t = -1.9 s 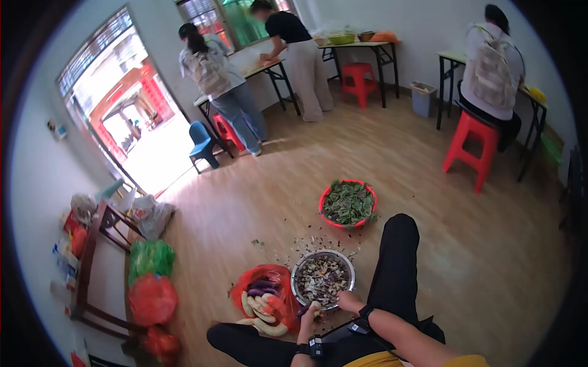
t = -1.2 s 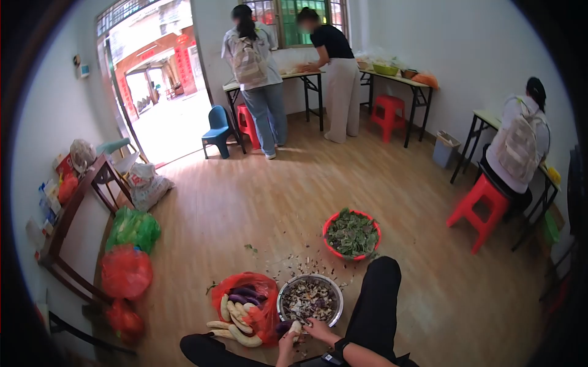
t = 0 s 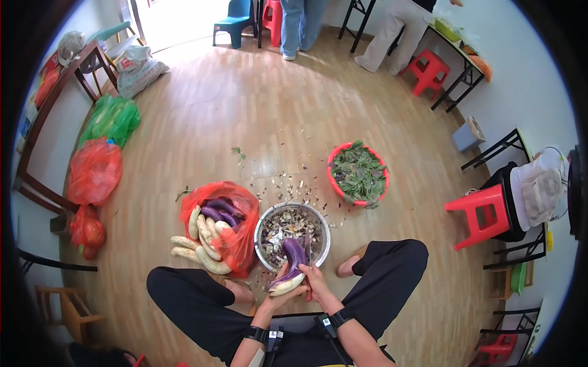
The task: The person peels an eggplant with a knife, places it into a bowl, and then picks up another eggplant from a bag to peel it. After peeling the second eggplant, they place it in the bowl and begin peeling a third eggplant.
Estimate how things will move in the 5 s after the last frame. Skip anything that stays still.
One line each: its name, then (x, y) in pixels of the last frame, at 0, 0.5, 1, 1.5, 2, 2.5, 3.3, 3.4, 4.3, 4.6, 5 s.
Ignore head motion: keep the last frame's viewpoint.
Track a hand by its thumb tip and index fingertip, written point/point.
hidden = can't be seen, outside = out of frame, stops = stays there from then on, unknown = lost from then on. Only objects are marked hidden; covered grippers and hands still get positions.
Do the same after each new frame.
partly peeled purple eggplant: (293, 268) (278, 267) (273, 268) (274, 268) (271, 269) stops
small kitchen knife: (308, 252) (298, 257) (285, 269) (283, 268) (279, 267) (300, 257) (283, 263) (285, 261) (281, 268) (282, 265) (280, 262)
left hand: (306, 289)/(288, 262) (279, 273)/(277, 262) (280, 274)/(277, 265) (281, 275)/(275, 264) stops
right hand: (302, 266)/(302, 264) (301, 267)/(304, 253) (294, 280)/(292, 265) (293, 280)/(291, 266) (290, 279)/(287, 267) (304, 269)/(301, 265) (292, 276)/(290, 265) stops

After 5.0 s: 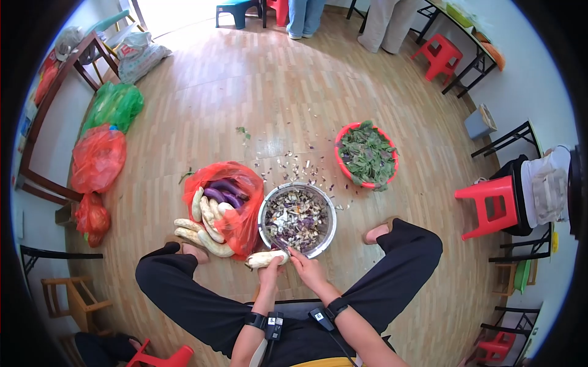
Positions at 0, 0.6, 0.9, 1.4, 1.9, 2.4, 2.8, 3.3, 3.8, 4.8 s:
small kitchen knife: (283, 246) (288, 245) (294, 244) (285, 247) (287, 245) (302, 244) (286, 248) (292, 248) (300, 241) (287, 246)
right hand: (293, 260)/(291, 250) (294, 256)/(293, 247) (300, 252)/(296, 247) (293, 259)/(292, 246) (295, 256)/(293, 246) (305, 253)/(304, 246) (294, 260)/(294, 248) (297, 260)/(294, 249) (303, 251)/(301, 243) (297, 258)/(295, 248)

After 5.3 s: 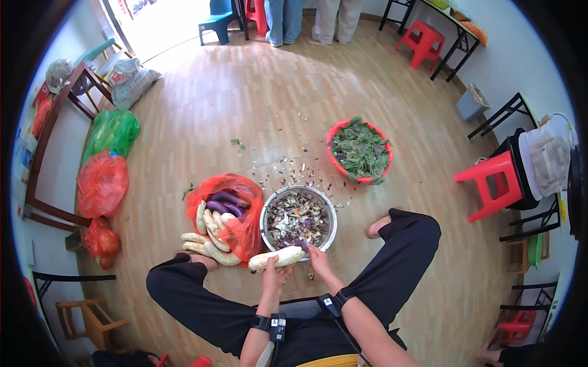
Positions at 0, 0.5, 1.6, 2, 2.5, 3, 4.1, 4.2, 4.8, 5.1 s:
small kitchen knife: (306, 240) (290, 245) (307, 240) (304, 231) (310, 234) (314, 236) (302, 265) stops
left hand: (276, 257)/(280, 256) (268, 256)/(275, 255) (270, 258)/(278, 257) (268, 256)/(276, 255) (277, 257)/(278, 257) (276, 257)/(278, 257) (296, 264)/(292, 263) stops
right hand: (309, 247)/(306, 245) (297, 255)/(295, 243) (310, 251)/(310, 247) (306, 246)/(303, 248) (304, 253)/(304, 245) (307, 249)/(308, 246) (301, 271)/(302, 265) stops

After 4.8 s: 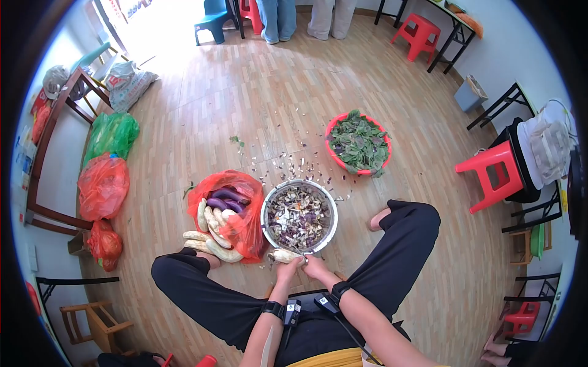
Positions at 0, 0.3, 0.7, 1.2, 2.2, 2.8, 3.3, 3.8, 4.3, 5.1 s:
partly peeled purple eggplant: (287, 256) (288, 256) (285, 256) (276, 258) (282, 245) (283, 248) (283, 249) (282, 246) (302, 252) (280, 258)
small kitchen knife: (304, 259) (304, 259) (304, 258) (301, 242) (279, 246) (277, 242) (302, 232) (310, 234) (328, 216) (313, 218)
left hand: (300, 258)/(294, 256) (301, 258)/(296, 256) (298, 257)/(292, 257) (251, 249)/(268, 242) (266, 243)/(281, 242) (271, 245)/(282, 250) (271, 241)/(284, 242) (270, 241)/(286, 241) (284, 252)/(299, 256) (256, 244)/(263, 240)
right hand: (302, 267)/(304, 258) (302, 267)/(304, 257) (301, 265)/(303, 256) (294, 256)/(302, 239) (294, 258)/(290, 242) (293, 259)/(288, 247) (304, 245)/(303, 233) (304, 244)/(308, 234) (326, 226)/(319, 234) (307, 241)/(306, 226)

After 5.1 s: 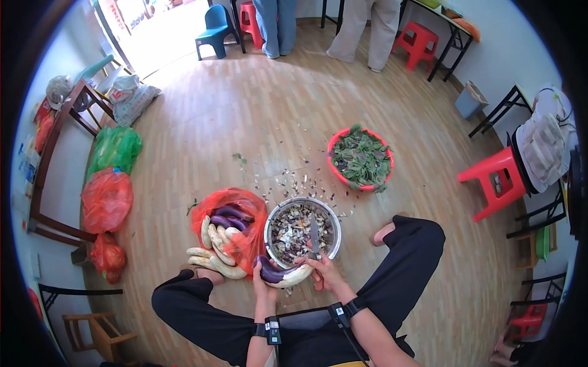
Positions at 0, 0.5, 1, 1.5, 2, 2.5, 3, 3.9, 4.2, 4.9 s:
small kitchen knife: (315, 238) (316, 242) (311, 245) (310, 254) (301, 253) (278, 271) (276, 276) (276, 268) stops
left hand: (259, 263)/(266, 259) (271, 266)/(279, 255) (260, 265)/(271, 256) (266, 264)/(279, 262) (269, 263)/(284, 262) stops
right hand: (310, 261)/(308, 245) (314, 257)/(308, 252) (312, 255)/(309, 257) (311, 261)/(311, 254) (306, 264)/(305, 255) (298, 282)/(291, 266) (297, 285)/(290, 271) (295, 280)/(290, 267) stops

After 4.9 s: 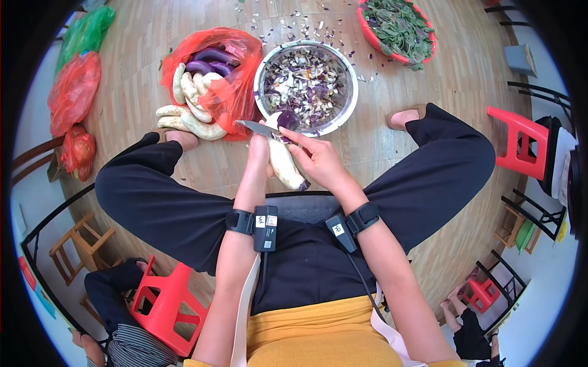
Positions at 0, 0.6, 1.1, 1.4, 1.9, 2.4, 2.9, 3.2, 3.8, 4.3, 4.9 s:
partly peeled purple eggplant: (282, 153) (283, 155) (281, 156) (283, 155) (262, 147) (279, 151) (290, 150) (285, 147) (287, 145) (285, 151) (287, 154)
small kitchen knife: (263, 130) (266, 127) (263, 129) (263, 124) (270, 108) (256, 125) (276, 119) (266, 112) (303, 98) (272, 113) (290, 119)
left hand: (258, 119)/(279, 121) (260, 119)/(281, 121) (263, 122)/(280, 124) (259, 121)/(280, 123) (238, 124)/(261, 123) (252, 123)/(275, 127) (268, 120)/(285, 125) (264, 118)/(283, 121) (268, 120)/(290, 123) (265, 118)/(284, 119) (269, 120)/(288, 124)
right hand: (293, 148)/(285, 130) (296, 146)/(287, 128) (294, 150)/(287, 129) (291, 145)/(283, 128) (274, 119)/(271, 108) (274, 143)/(269, 121) (291, 135)/(287, 119) (291, 134)/(288, 117) (309, 126)/(304, 119) (294, 138)/(294, 115) (296, 131)/(292, 116)

